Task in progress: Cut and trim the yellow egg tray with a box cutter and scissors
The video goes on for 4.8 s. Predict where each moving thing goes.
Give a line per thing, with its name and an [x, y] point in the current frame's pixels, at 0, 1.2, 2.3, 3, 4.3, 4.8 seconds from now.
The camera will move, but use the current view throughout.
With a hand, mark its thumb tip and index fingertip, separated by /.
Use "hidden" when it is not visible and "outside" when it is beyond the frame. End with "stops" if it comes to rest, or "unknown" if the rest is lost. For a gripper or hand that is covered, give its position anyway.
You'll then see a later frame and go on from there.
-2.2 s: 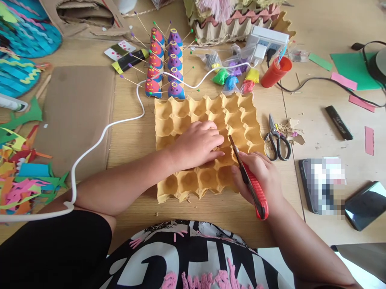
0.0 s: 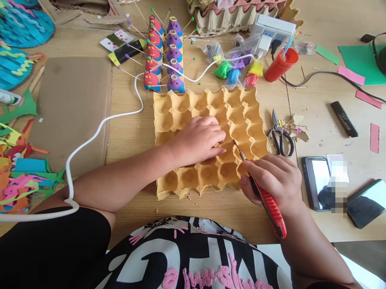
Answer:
red box cutter: [264, 196] [285, 198] [278, 203] [268, 192] [279, 205] [266, 195]
right hand: [243, 171]/[241, 170] [256, 172]/[255, 168] [249, 172]/[249, 170] [244, 169]/[246, 168] [247, 172]/[248, 170] [246, 174]/[247, 172]

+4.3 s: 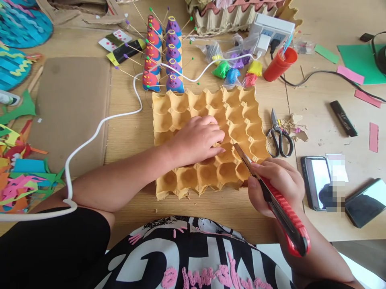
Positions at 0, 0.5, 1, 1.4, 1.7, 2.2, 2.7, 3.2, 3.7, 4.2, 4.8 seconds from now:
red box cutter: [277, 204] [264, 194] [266, 190] [268, 195] [274, 202] [269, 197] [278, 202] [268, 194] [267, 193] [270, 197] [267, 192]
right hand: [246, 171]/[246, 169] [244, 173]/[245, 172] [245, 170]/[246, 170] [246, 171]/[247, 172] [247, 173]/[247, 172] [245, 173]/[247, 173] [254, 176]/[253, 173] [247, 172]/[247, 171] stops

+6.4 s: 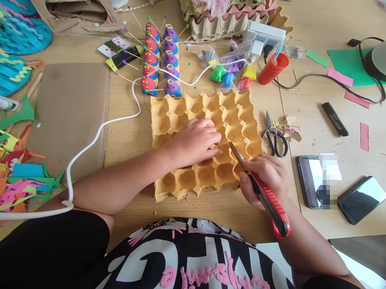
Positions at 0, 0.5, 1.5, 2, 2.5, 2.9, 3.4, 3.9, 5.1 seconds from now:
red box cutter: [264, 193] [262, 192] [271, 201] [274, 198] [271, 195] [268, 193] [264, 189] [266, 192] [272, 199]

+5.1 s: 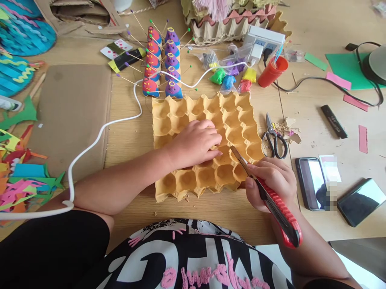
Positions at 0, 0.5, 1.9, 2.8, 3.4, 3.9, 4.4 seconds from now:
red box cutter: [271, 200] [265, 195] [269, 200] [260, 190] [263, 195] [287, 231] [283, 228]
right hand: [246, 175]/[247, 175] [244, 174]/[245, 173] [247, 176]/[247, 174] [241, 172]/[242, 172] [241, 172]/[243, 171] [256, 193]/[253, 191] [253, 192]/[249, 190]

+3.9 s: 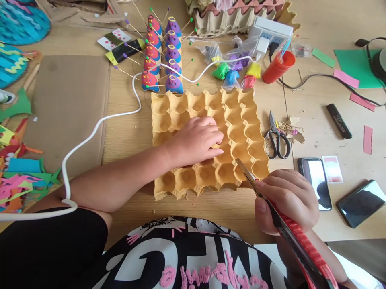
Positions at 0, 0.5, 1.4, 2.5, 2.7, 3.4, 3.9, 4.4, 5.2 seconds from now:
red box cutter: [289, 234] [286, 231] [283, 230] [285, 230] [272, 213] [275, 211] [271, 214] [274, 215] [289, 164]
right hand: [258, 194]/[255, 192] [255, 192]/[251, 191] [251, 190]/[248, 190] [249, 187]/[248, 187] [248, 185]/[248, 186] [248, 183]/[248, 183] [246, 183]/[246, 184] [247, 185]/[247, 185] [273, 150]/[268, 144]

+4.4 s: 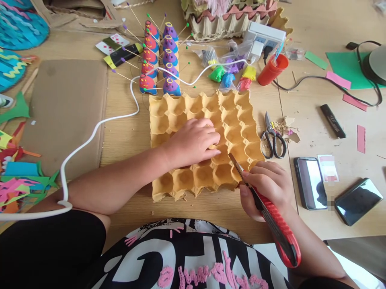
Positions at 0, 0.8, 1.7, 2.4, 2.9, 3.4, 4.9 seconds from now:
red box cutter: [270, 214] [283, 164] [314, 121] [340, 134] [296, 134] [311, 135] [296, 74]
yellow egg tray: [204, 144] [205, 144] [208, 147] [203, 147] [202, 146] [202, 144] [233, 134]
left hand: [218, 151]/[211, 147] [217, 151]/[211, 146] [219, 186]/[221, 162] [217, 184]/[214, 177] [224, 187]/[229, 178] [218, 182]/[216, 175] [210, 189]/[216, 185]
right hand: [243, 184]/[243, 185] [268, 150]/[263, 144] [301, 117]/[281, 99] [312, 140]/[304, 124] [279, 134]/[276, 120] [265, 148]/[274, 91] [280, 104]/[291, 106]

